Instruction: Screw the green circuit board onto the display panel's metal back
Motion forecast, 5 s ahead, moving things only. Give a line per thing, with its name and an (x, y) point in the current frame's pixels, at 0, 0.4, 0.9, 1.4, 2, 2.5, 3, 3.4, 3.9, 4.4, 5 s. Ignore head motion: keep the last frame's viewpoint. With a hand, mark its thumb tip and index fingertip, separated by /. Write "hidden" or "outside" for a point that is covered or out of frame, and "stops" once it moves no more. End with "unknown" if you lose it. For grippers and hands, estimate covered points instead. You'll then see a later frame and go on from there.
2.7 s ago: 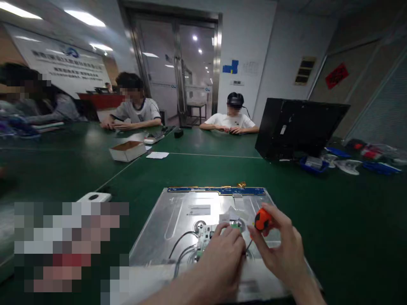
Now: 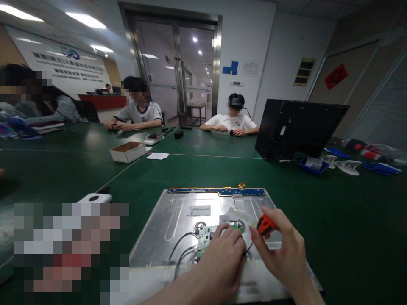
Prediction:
right hand: (255, 228)/(260, 211) (259, 230)/(260, 207) (258, 227)/(263, 206) (262, 227)/(263, 206) (260, 228)/(261, 209) (256, 228)/(263, 212) (258, 229)/(260, 207) (262, 231)/(260, 208) (254, 231)/(262, 214) (262, 227)/(264, 209) (264, 228)/(260, 206)

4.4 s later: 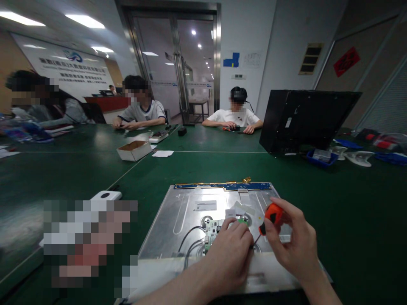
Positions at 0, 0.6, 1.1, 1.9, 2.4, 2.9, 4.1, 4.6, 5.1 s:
left hand: (250, 255)/(255, 250) (251, 255)/(255, 250) (251, 254)/(255, 249) (250, 257)/(254, 250) (251, 255)/(255, 246) (251, 249)/(255, 246) (256, 261)/(256, 244) (253, 251)/(252, 244) (258, 263)/(256, 244)
right hand: (268, 220)/(270, 202) (270, 221)/(266, 200) (265, 224)/(264, 204) (270, 225)/(265, 204) (262, 224)/(265, 208) (264, 223)/(267, 205) (252, 221)/(259, 212) (256, 217)/(257, 202) (253, 220)/(256, 208)

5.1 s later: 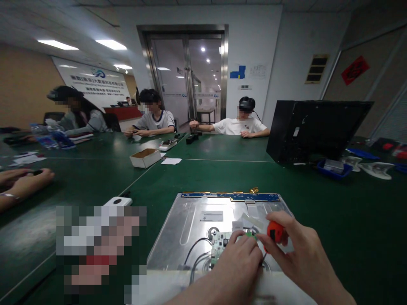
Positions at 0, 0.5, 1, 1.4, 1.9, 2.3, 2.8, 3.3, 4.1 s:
left hand: (268, 282)/(266, 261) (261, 272)/(264, 265) (261, 274)/(264, 267) (260, 273)/(268, 260) (262, 275)/(264, 266) stops
right hand: (263, 234)/(266, 222) (272, 231)/(267, 213) (271, 234)/(264, 217) (267, 232)/(267, 222) (274, 232)/(267, 215) (268, 236)/(262, 215) (270, 231)/(264, 217) (269, 232)/(260, 212) (271, 230)/(261, 210)

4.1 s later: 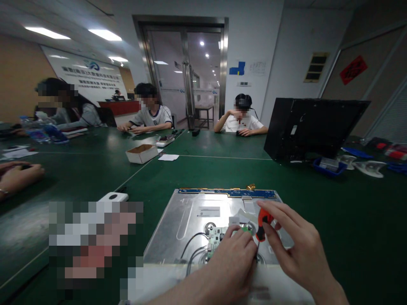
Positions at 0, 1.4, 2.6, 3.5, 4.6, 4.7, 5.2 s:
right hand: (266, 224)/(257, 206) (268, 226)/(268, 213) (272, 226)/(267, 216) (270, 225)/(260, 213) (267, 225)/(271, 212) (267, 224)/(267, 209) (269, 223)/(263, 211)

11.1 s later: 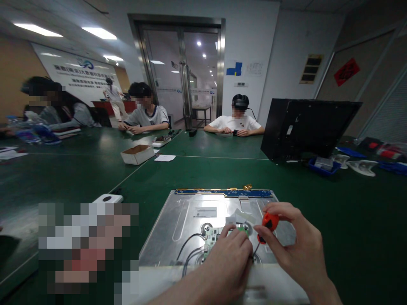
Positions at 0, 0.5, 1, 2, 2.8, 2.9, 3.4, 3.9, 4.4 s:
right hand: (261, 225)/(267, 216) (265, 222)/(264, 212) (262, 225)/(268, 212) (262, 225)/(261, 208) (265, 228)/(263, 211) (265, 228)/(262, 209) (266, 228)/(261, 210) (262, 226)/(258, 214) (266, 228)/(261, 210)

